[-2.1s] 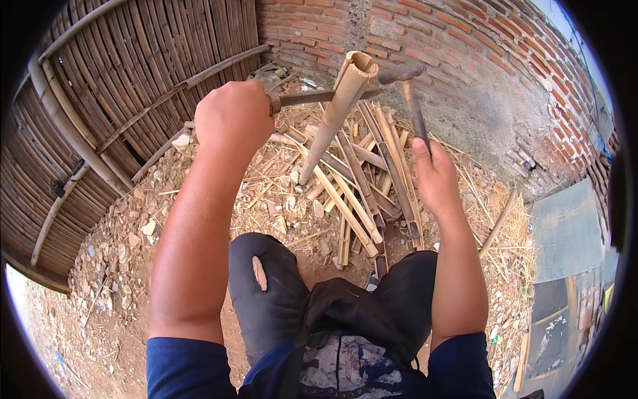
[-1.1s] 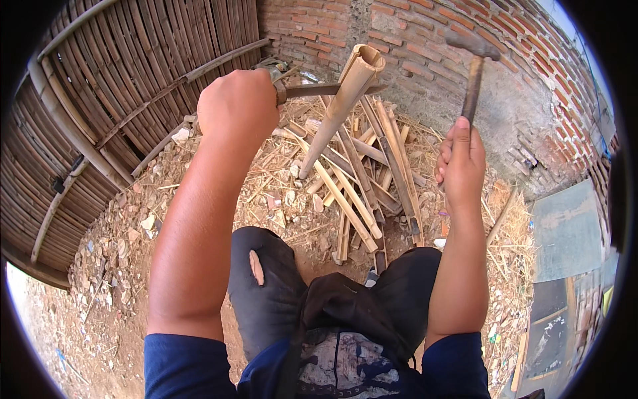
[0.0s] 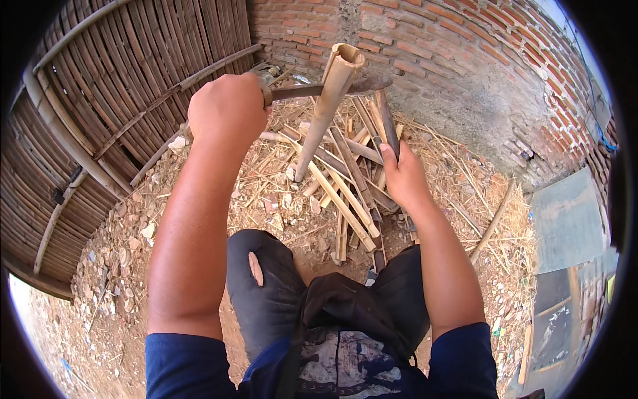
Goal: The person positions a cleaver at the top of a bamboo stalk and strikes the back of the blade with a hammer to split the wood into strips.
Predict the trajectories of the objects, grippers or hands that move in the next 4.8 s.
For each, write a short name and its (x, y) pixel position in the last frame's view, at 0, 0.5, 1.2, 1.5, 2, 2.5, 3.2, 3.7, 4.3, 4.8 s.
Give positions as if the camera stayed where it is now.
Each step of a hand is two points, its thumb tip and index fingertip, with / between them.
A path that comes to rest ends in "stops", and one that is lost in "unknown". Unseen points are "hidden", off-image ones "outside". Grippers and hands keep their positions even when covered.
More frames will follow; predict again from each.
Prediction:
wooden-handled cleaver: (285, 93) (267, 93) (260, 94) (259, 96) (260, 96) (267, 97) (257, 95) (247, 98) (341, 89) (403, 99)
ball-peen hammer: (386, 122) (382, 117) (469, 73) (407, 77) (426, 63) (425, 83) (364, 113) (369, 116) (431, 176) (439, 181)
hollow bamboo stalk: (325, 110) (312, 107) (308, 107) (308, 109) (308, 109) (315, 111) (307, 107) (299, 108) (375, 117) (402, 127)
left hand: (261, 110)/(243, 101) (246, 110)/(229, 100) (239, 111)/(220, 103) (237, 114)/(218, 106) (236, 112)/(222, 103) (243, 113)/(228, 105) (238, 108)/(219, 98) (226, 113)/(212, 106) (311, 104)/(290, 84) (398, 112)/(369, 82)
right hand: (393, 137)/(398, 146) (387, 138)/(395, 154) (448, 97)/(429, 115) (417, 105)/(414, 129) (427, 95)/(416, 120) (419, 114)/(410, 135) (377, 129)/(381, 139) (372, 137)/(376, 156) (426, 192)/(416, 207) (434, 194)/(423, 208)

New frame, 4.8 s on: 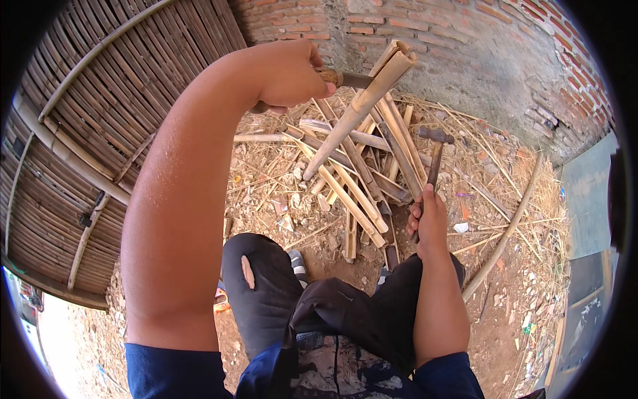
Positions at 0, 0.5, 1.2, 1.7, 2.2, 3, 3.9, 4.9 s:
wooden-handled cleaver: (349, 80) (371, 89) (359, 116) (351, 128) (337, 115) (331, 127) (326, 115) (318, 111)
ball-peen hammer: (435, 167) (451, 168) (435, 146) (408, 164) (407, 151) (375, 154) (400, 152) (450, 138)
hollow bamboo stalk: (356, 112) (367, 117) (362, 131) (360, 140) (342, 133) (342, 142) (335, 138) (326, 133)
left hand: (338, 97)/(310, 71) (353, 102)/(332, 71) (335, 138)/(315, 100) (325, 140)/(308, 108) (316, 131)/(293, 102) (319, 135)/(299, 106) (312, 125)/(295, 99) (298, 119)/(278, 96)
right hand: (430, 184)/(418, 201) (447, 186)/(430, 196) (433, 189)/(423, 198) (402, 203)/(406, 212) (410, 191)/(400, 209) (384, 187)/(388, 196) (401, 192)/(398, 208) (423, 185)/(413, 196)

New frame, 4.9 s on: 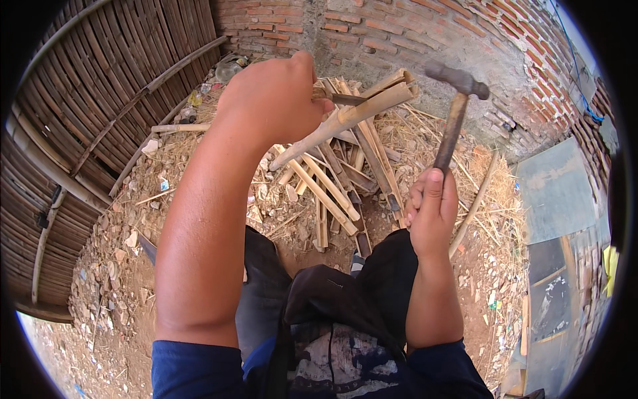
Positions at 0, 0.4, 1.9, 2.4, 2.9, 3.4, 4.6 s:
wooden-handled cleaver: (339, 99) (338, 99) (344, 106) (339, 96) (322, 91) (323, 95) (309, 95)
ball-peen hammer: (451, 135) (404, 132) (439, 134) (382, 147) (485, 128) (456, 128) (379, 126)
hollow bamboo stalk: (344, 120) (342, 121) (347, 123) (347, 119) (341, 113) (340, 116) (329, 115)
left hand: (320, 103)/(298, 80) (320, 102)/(298, 82) (326, 104)/(305, 89) (327, 92)/(296, 84) (288, 115)/(270, 93) (288, 118)/(271, 99) (274, 113)/(261, 102)
right hand: (428, 170)/(415, 180) (397, 167)/(394, 180) (423, 169)/(410, 180) (372, 178)/(371, 188) (454, 159)/(434, 168) (422, 160)/(411, 167) (372, 163)/(374, 179)

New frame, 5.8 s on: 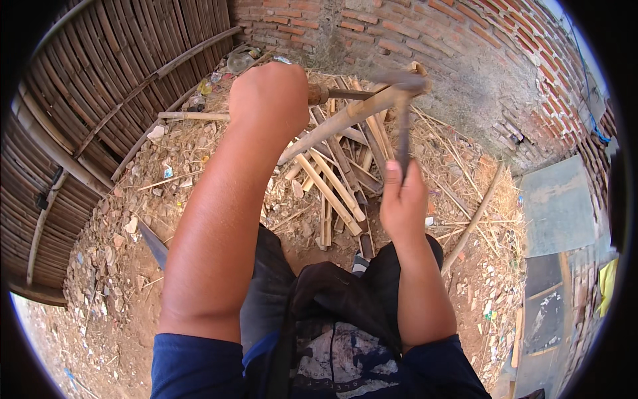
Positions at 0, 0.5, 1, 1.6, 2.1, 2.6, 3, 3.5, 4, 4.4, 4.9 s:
wooden-handled cleaver: (335, 93) (323, 94) (323, 99) (313, 92) (282, 83) (253, 79) (240, 86) (241, 92) (252, 88) (254, 82) (269, 85)
ball-peen hammer: (403, 130) (378, 132) (381, 133) (435, 125) (454, 102) (449, 76) (445, 60) (387, 77) (440, 59) (375, 93) (387, 97)
hollow bamboo stalk: (349, 116) (348, 113) (345, 117) (343, 109) (331, 94) (306, 85) (298, 86) (298, 91) (308, 88) (311, 84) (322, 89)
left hand: (296, 107)/(284, 93) (292, 111)/(279, 98) (280, 109)/(279, 101) (279, 110)/(271, 100) (256, 102)/(239, 92) (234, 102)/(212, 97) (226, 111)/(204, 105) (227, 115)/(204, 108) (235, 111)/(215, 102) (238, 108)/(217, 102) (254, 105)/(231, 100)
right hand: (389, 161)/(394, 170) (372, 169)/(385, 177) (380, 169)/(390, 171) (419, 167)/(411, 173) (443, 137)/(432, 151) (442, 110)/(418, 126) (431, 100)/(407, 115) (382, 114)/(379, 130) (442, 102)/(419, 123) (380, 121)/(378, 140) (392, 122)/(385, 138)

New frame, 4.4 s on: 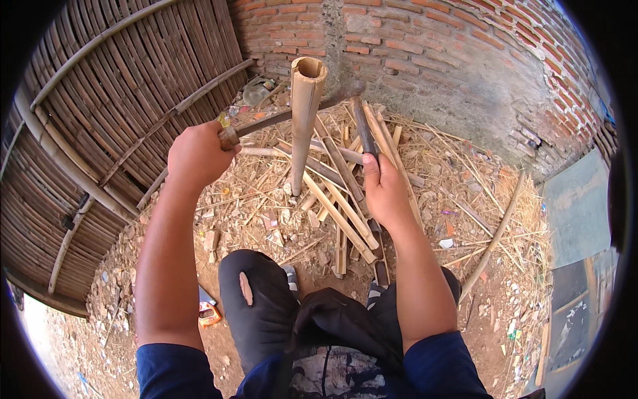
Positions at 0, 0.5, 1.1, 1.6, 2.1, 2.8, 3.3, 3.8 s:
wooden-handled cleaver: (249, 128) (263, 130) (260, 132) (265, 133) (272, 134) (272, 136) (268, 135) (266, 135)
ball-peen hammer: (363, 127) (377, 129) (419, 110) (424, 112) (395, 122) (414, 113) (430, 108) (454, 110)
hollow bamboo stalk: (303, 124) (314, 128) (313, 129) (318, 130) (322, 132) (322, 133) (319, 133) (317, 133)
left hand: (237, 153)/(218, 148) (250, 150)/(229, 147) (248, 153)/(226, 150) (252, 153)/(232, 146) (258, 155)/(238, 146) (258, 156)/(237, 147) (255, 155)/(234, 147) (252, 154)/(233, 148)
right hand: (369, 156)/(372, 173) (382, 155)/(379, 171) (407, 151)/(397, 164) (402, 154)/(399, 169) (398, 158)/(397, 168) (409, 152)/(400, 166) (411, 153)/(404, 165) (416, 153)/(406, 164)

